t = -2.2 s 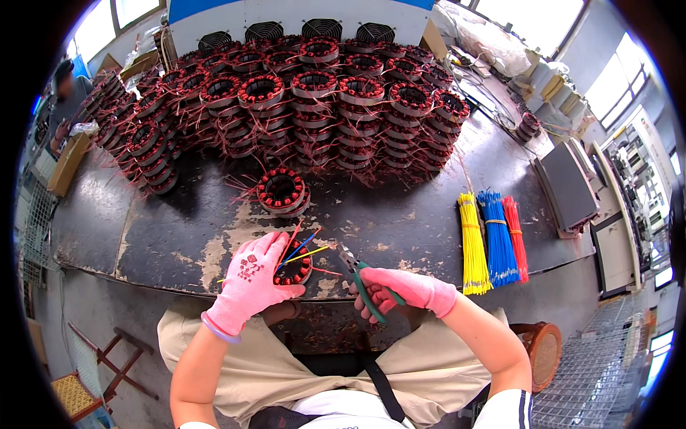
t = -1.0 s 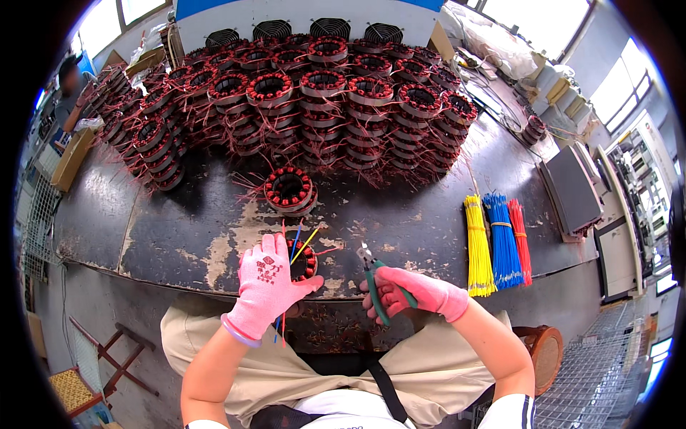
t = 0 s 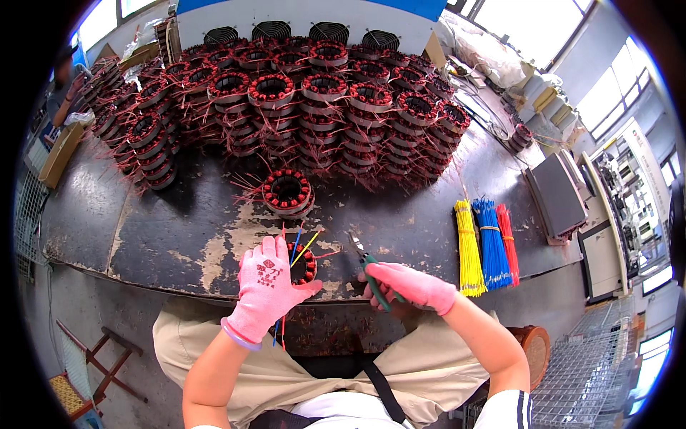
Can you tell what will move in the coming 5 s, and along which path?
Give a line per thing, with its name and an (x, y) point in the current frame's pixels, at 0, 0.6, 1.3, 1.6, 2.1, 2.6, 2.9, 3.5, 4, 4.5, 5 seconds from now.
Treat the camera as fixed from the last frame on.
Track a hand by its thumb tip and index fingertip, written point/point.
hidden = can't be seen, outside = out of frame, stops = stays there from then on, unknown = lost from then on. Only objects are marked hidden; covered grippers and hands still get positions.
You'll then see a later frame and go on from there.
red-wound stator with colored leads: (298, 266) (182, 264) (143, 267) (144, 260) (97, 251) (104, 240) (99, 244) stops
green-handled wire cutters: (369, 266) (265, 236) (193, 209) stops
red-wound stator ring: (286, 190) (286, 190) (286, 190) (286, 190) (286, 190) (286, 190) (289, 189) (343, 268) (347, 271) (337, 275) (344, 283)
yellow lead wire: hidden hidden hidden hidden hidden hidden hidden hidden hidden (483, 269) (307, 273)
left hand: (314, 287)/(278, 240) (203, 282)/(176, 234) (158, 278)/(133, 244) (159, 274)/(131, 243) (117, 262)/(88, 237) (115, 249)/(90, 227) (153, 239)/(127, 206) (342, 283)/(339, 255) (335, 298)/(349, 282) (326, 308)/(339, 294) (337, 277)/(344, 261)
right hand: (370, 264)/(363, 281) (272, 261)/(277, 213) (307, 279)/(295, 246) (345, 262)/(334, 231) (375, 236)/(374, 209) (363, 235)/(361, 206) (297, 218)/(295, 195) (371, 293)/(382, 275) (464, 283)/(471, 287) (491, 301)/(491, 303) (371, 268)/(373, 252)

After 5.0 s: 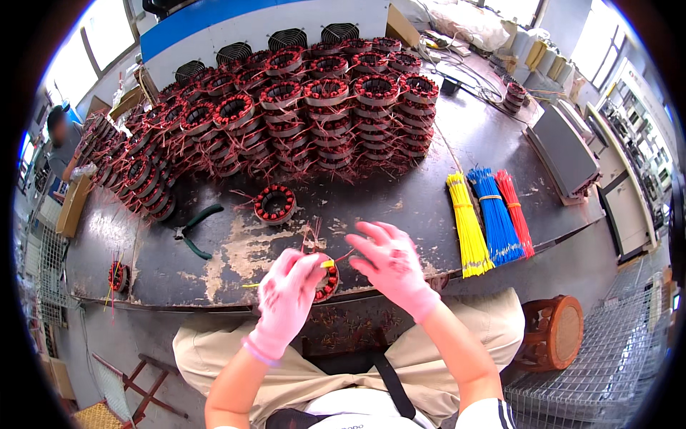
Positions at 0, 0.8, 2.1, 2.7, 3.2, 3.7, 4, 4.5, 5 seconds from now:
red-wound stator ring: (318, 280) (311, 289) (308, 291) (310, 290) (310, 290) (311, 290) (313, 292) hidden hidden
left hand: (321, 274)/(323, 258) (319, 268)/(324, 256) (321, 268)/(323, 257) (320, 268)/(322, 258) (323, 273)/(332, 256) (327, 275)/(329, 265) (330, 280)/(332, 270) (337, 280)/(338, 271) (334, 282)/(337, 274)
right hand: (357, 260)/(356, 245) (351, 303)/(356, 299) (346, 268)/(348, 276) (360, 258)/(357, 261) (335, 270)/(334, 270) (354, 281)/(353, 274) (354, 274)/(349, 266) (349, 267)/(347, 263) (350, 283)/(348, 275)

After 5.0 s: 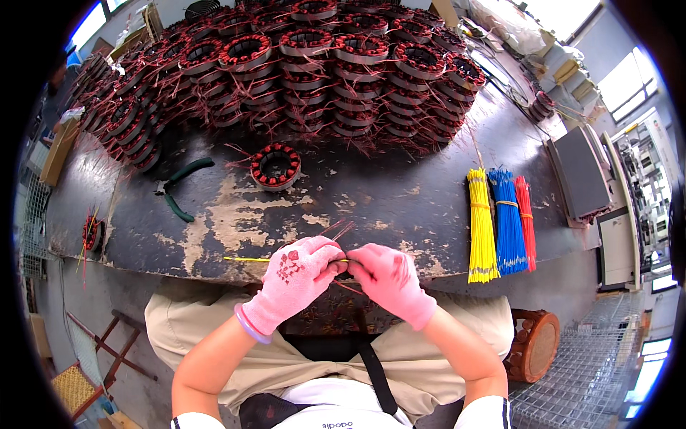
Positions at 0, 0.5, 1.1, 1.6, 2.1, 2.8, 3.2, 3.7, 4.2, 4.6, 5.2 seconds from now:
red-wound stator ring: hidden hidden hidden hidden hidden hidden hidden hidden hidden (307, 280) (293, 274)
yellow lead wire: (285, 261) (286, 261) (287, 264) (287, 264) (289, 263) (287, 262) (283, 263) (283, 263) (285, 262) (271, 268) (290, 262)
left hand: (332, 266)/(338, 257) (334, 269)/(338, 260) (334, 270)/(338, 261) (335, 272)/(339, 264) (334, 273)/(340, 264) (334, 274)/(337, 267) (332, 276)/(337, 269) (334, 278)/(337, 270) (335, 275)/(337, 265) (313, 259)/(323, 245) (301, 243)/(305, 223)
right hand: (349, 269)/(347, 259) (349, 263)/(349, 261) (358, 269)/(356, 265) (359, 266)/(364, 253) (359, 275)/(358, 266) (365, 279)/(366, 259) (353, 271)/(345, 284) (349, 274)/(354, 278) (359, 282)/(346, 266) (351, 281)/(332, 265) (506, 255)/(514, 264)

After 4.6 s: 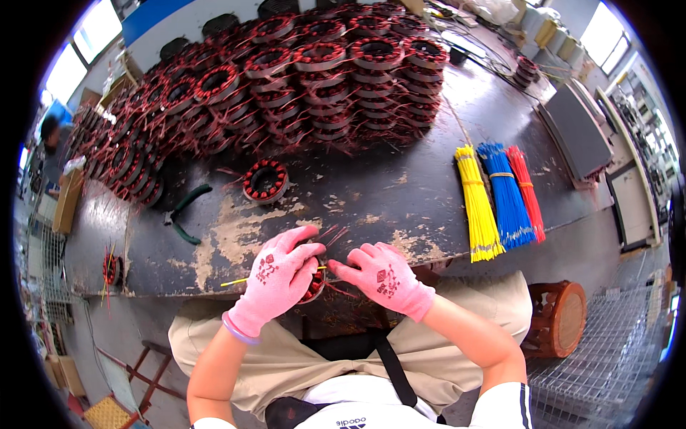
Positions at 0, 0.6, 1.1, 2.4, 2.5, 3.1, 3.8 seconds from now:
red-wound stator ring: (309, 282) (298, 279) (305, 274) (315, 280) (314, 281) (314, 278) (322, 277)
yellow lead wire: (273, 276) (294, 268) (322, 261) (260, 279) (260, 278) (284, 258) (289, 258)
blue lead wire: hidden hidden hidden (286, 266) (283, 267) (276, 255) (291, 257)
left hand: (311, 261)/(319, 247) (300, 249)/(302, 230) (308, 246)/(307, 224) (316, 254)/(315, 240) (316, 255)/(316, 242) (328, 262)/(329, 249) (341, 265)/(341, 254)
right hand: (353, 277)/(332, 265) (511, 228)/(522, 236) (521, 231)/(526, 236) (330, 254)/(330, 250) (331, 255)/(331, 250) (352, 251)/(348, 243) (346, 247)/(345, 243)

